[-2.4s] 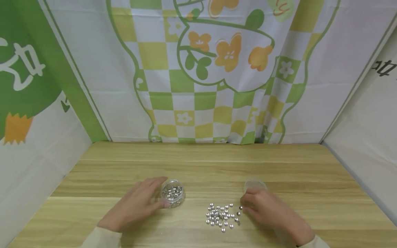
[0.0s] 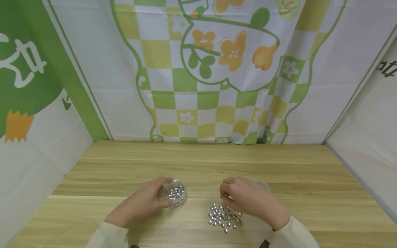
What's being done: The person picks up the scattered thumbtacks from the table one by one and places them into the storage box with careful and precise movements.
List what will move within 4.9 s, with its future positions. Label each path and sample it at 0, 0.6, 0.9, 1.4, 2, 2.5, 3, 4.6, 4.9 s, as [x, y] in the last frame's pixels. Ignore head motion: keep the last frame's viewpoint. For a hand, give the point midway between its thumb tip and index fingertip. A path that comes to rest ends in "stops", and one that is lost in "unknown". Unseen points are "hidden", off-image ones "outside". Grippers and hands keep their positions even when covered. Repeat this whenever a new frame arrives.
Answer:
silver thumbtack: [221, 196] [199, 189] [187, 187] [175, 187] hidden hidden hidden hidden hidden
right hand: [218, 196] [197, 188] [186, 186] [173, 187] [169, 188] [172, 190] [186, 191] [228, 205] [227, 206]

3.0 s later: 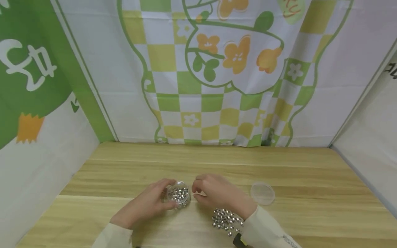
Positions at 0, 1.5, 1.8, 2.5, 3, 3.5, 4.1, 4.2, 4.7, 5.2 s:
silver thumbtack: hidden [237, 209] [237, 209] [220, 199] [184, 190] hidden hidden hidden hidden hidden
right hand: [189, 193] [232, 208] [231, 208] [215, 198] [183, 189] [173, 189] [179, 189] [184, 189] [210, 195] [230, 204]

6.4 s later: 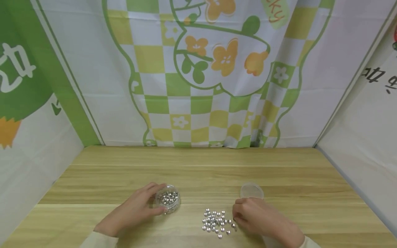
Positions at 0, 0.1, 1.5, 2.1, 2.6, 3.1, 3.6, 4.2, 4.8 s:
silver thumbtack: [235, 219] [235, 219] [196, 195] [167, 189] hidden hidden hidden hidden hidden
right hand: [230, 216] [230, 216] [192, 194] [166, 189] [162, 192] [167, 194] [187, 196] [209, 206] [225, 218]

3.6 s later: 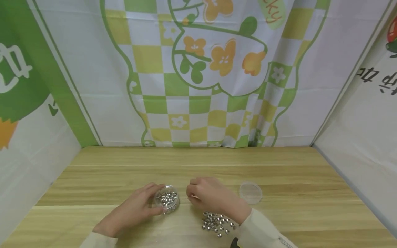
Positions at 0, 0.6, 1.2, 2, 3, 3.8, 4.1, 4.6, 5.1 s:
silver thumbtack: [231, 224] [231, 224] [231, 224] [232, 223] [226, 217] [184, 199] [169, 192] hidden hidden
right hand: [186, 196] [208, 206] [224, 217] [227, 222] [222, 217] [179, 197] [167, 191] [160, 192] [159, 192]

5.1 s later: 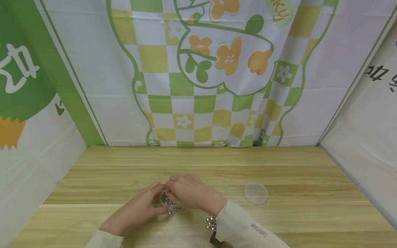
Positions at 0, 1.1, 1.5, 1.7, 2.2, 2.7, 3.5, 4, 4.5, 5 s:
silver thumbtack: [227, 211] [227, 211] [227, 211] [227, 211] [227, 211] [228, 211] [228, 211] [215, 201] hidden hidden
right hand: [164, 191] [200, 197] [212, 201] [216, 203] [223, 208] [224, 209] [224, 207] [212, 198] [178, 191] [164, 193]

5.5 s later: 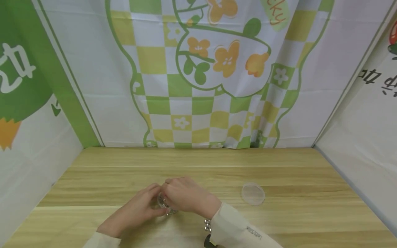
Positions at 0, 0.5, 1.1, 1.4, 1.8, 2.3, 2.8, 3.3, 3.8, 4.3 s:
silver thumbtack: hidden hidden hidden hidden hidden [238, 228] [238, 229] [238, 229] [230, 218] [193, 201]
right hand: [162, 194] [188, 198] [220, 209] [229, 214] [233, 223] [234, 229] [234, 231] [235, 230] [225, 218] [188, 200]

